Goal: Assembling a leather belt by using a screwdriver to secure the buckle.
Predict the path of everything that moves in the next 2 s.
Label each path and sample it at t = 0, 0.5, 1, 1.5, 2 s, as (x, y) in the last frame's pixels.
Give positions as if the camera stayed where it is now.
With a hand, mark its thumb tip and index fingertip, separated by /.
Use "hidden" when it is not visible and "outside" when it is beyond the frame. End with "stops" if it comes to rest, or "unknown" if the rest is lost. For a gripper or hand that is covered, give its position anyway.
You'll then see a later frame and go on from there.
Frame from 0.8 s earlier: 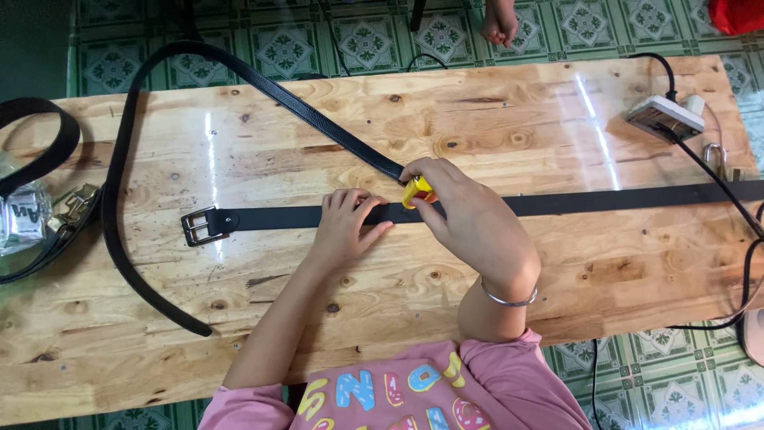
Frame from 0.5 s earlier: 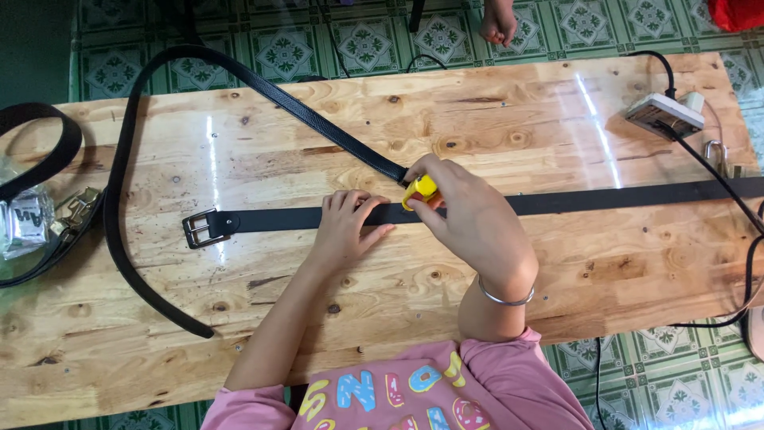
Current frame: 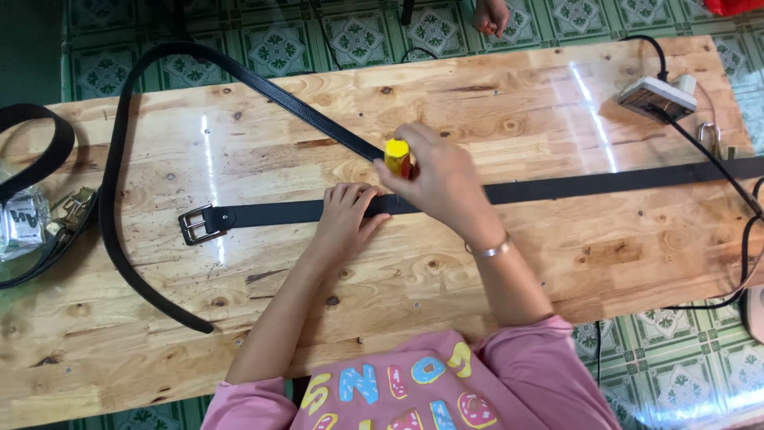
yellow and red screwdriver: (399, 160) (499, 191) (457, 196) (427, 158) (433, 164)
right hand: (377, 169)/(394, 145) (495, 178)/(499, 170) (430, 188)/(440, 183) (413, 173)/(434, 127) (423, 171)/(417, 148)

